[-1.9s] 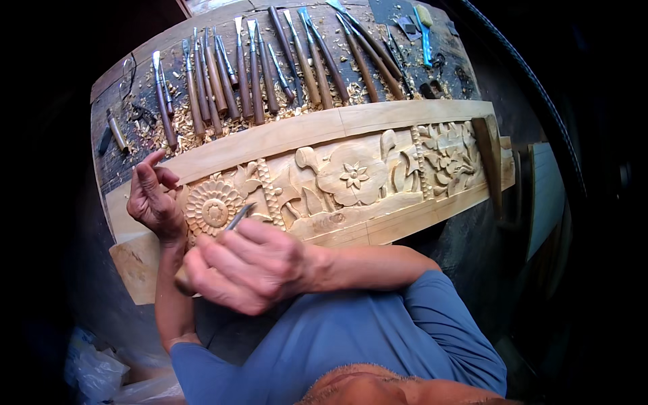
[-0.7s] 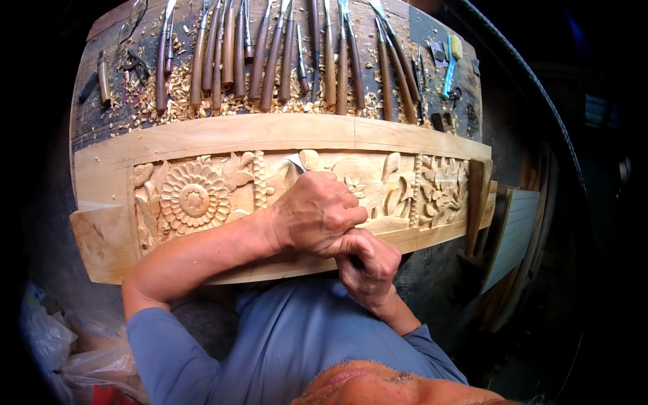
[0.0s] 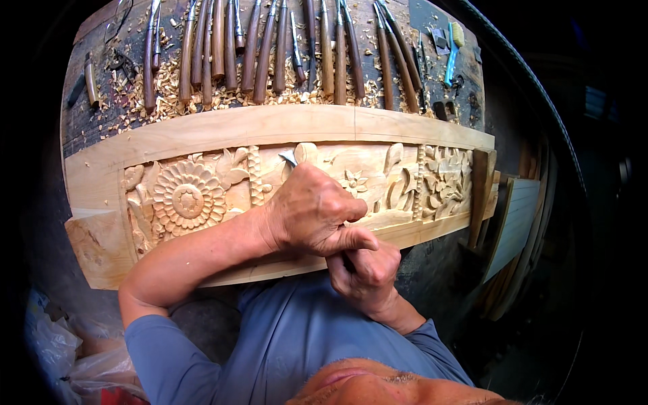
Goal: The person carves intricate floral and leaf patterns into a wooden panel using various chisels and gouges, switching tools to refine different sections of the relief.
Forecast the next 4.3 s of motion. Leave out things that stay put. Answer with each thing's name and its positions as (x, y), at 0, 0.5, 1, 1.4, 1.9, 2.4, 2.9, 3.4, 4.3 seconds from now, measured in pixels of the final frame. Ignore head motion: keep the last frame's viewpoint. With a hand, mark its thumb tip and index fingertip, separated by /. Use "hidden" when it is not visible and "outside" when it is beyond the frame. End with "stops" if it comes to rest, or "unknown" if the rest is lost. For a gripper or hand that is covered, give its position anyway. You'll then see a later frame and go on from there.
left hand: (377, 243)/(328, 220) (382, 242)/(327, 222) (380, 242)/(327, 218) (376, 240)/(323, 220) (385, 232)/(329, 219) (385, 222)/(332, 215) (380, 214)/(336, 210) (378, 243)/(325, 223) (386, 236)/(330, 220)
right hand: (332, 242)/(340, 253) (330, 240)/(336, 249) (333, 239)/(336, 245) (330, 240)/(333, 243) (337, 237)/(342, 239) (344, 229)/(345, 230) (339, 225)/(344, 228) (329, 248)/(326, 247) (331, 240)/(331, 234)

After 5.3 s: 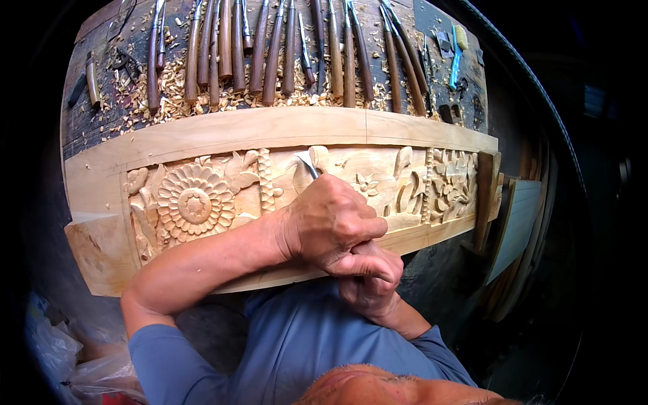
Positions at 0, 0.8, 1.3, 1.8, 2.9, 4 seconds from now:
dark metal fishtail chisel: (337, 215) (328, 208) (361, 231) (365, 232) (397, 196) (482, 131)
left hand: (386, 275)/(348, 236) (381, 270)/(340, 231) (384, 278)/(408, 238) (378, 260)/(405, 241) (351, 259)/(365, 246) (357, 281)/(356, 273)
right hand: (343, 253)/(337, 257) (321, 262)/(322, 249) (388, 266)/(379, 262) (382, 265)/(382, 249) (392, 226)/(401, 204) (486, 123)/(479, 123)

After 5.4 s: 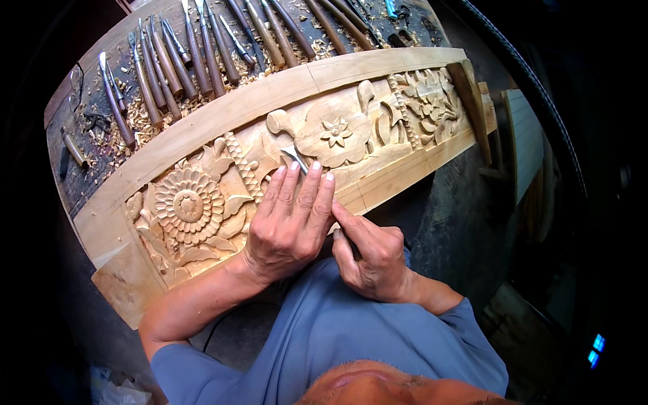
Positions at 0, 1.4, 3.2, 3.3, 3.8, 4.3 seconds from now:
dark metal fishtail chisel: (324, 202) (321, 199) (317, 192) (317, 191) (321, 185) (325, 194)
right hand: (340, 234)/(331, 202) (340, 231)/(329, 202) (336, 225)/(326, 196) (336, 225)/(326, 196) (342, 215)/(328, 187) (350, 227)/(334, 196)

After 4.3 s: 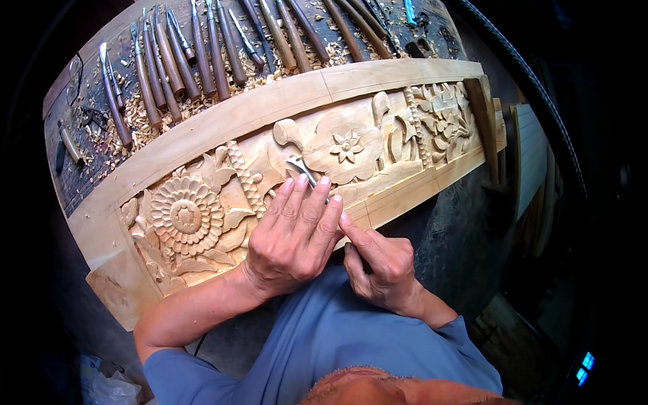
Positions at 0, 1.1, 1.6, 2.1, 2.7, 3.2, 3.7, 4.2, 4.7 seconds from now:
dark metal fishtail chisel: (332, 211) (330, 202) (330, 200) (336, 188) (333, 202) (340, 198) (360, 181) stops
left hand: (337, 225)/(333, 196) (336, 228)/(331, 189) (334, 228)/(331, 186) (336, 225)/(341, 189) (337, 225)/(342, 195) (336, 227)/(350, 200) (355, 205)/(370, 164) (360, 190)/(359, 171) (359, 188)/(357, 180)
right hand: (354, 245)/(341, 214) (349, 236)/(337, 204) (351, 230)/(337, 202) (365, 220)/(351, 195) (359, 230)/(347, 209) (363, 233)/(355, 212) (392, 211)/(379, 196) (393, 213)/(374, 193) (389, 215)/(373, 191)

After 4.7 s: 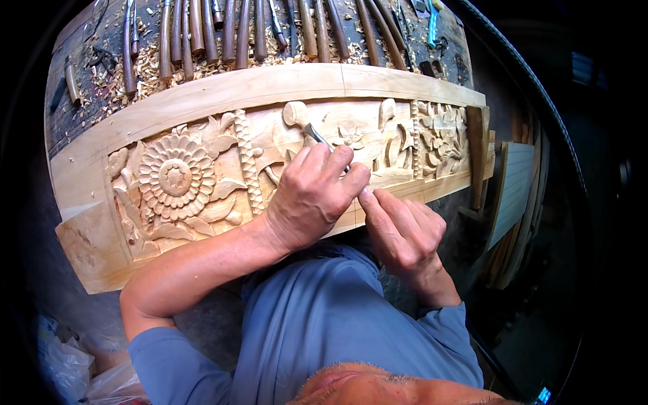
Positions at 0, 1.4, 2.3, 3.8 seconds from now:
right hand: (377, 214)/(367, 188) (374, 210)/(364, 190) (367, 198)/(361, 184) (374, 203)/(369, 185)

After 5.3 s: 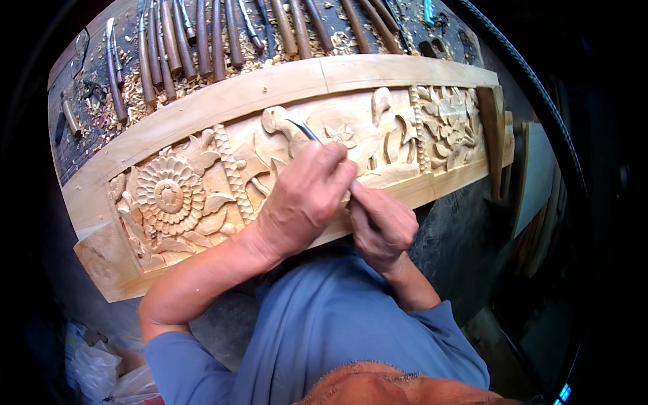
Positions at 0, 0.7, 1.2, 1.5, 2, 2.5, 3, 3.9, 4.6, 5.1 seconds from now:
dark metal fishtail chisel: (338, 171) (383, 154) (390, 151) (383, 150) (474, 85) (470, 67) (346, 120) (333, 127) (331, 125) (326, 126)
left hand: (341, 182)/(345, 164) (350, 242)/(364, 227) (348, 258)/(361, 243) (350, 252)/(363, 237) (359, 254)/(367, 248) (397, 223)/(408, 206) (421, 146)/(401, 49) (403, 138)/(362, 47) (406, 139)/(360, 47) (434, 160)/(363, 50)
right hand: (354, 196)/(352, 180) (390, 179)/(394, 160) (397, 183)/(401, 165) (389, 182)/(395, 164) (484, 98)/(476, 84) (484, 72)/(473, 67) (393, 123)/(387, 113) (372, 118)/(367, 109) (372, 117)/(366, 110) (364, 123)/(357, 114)

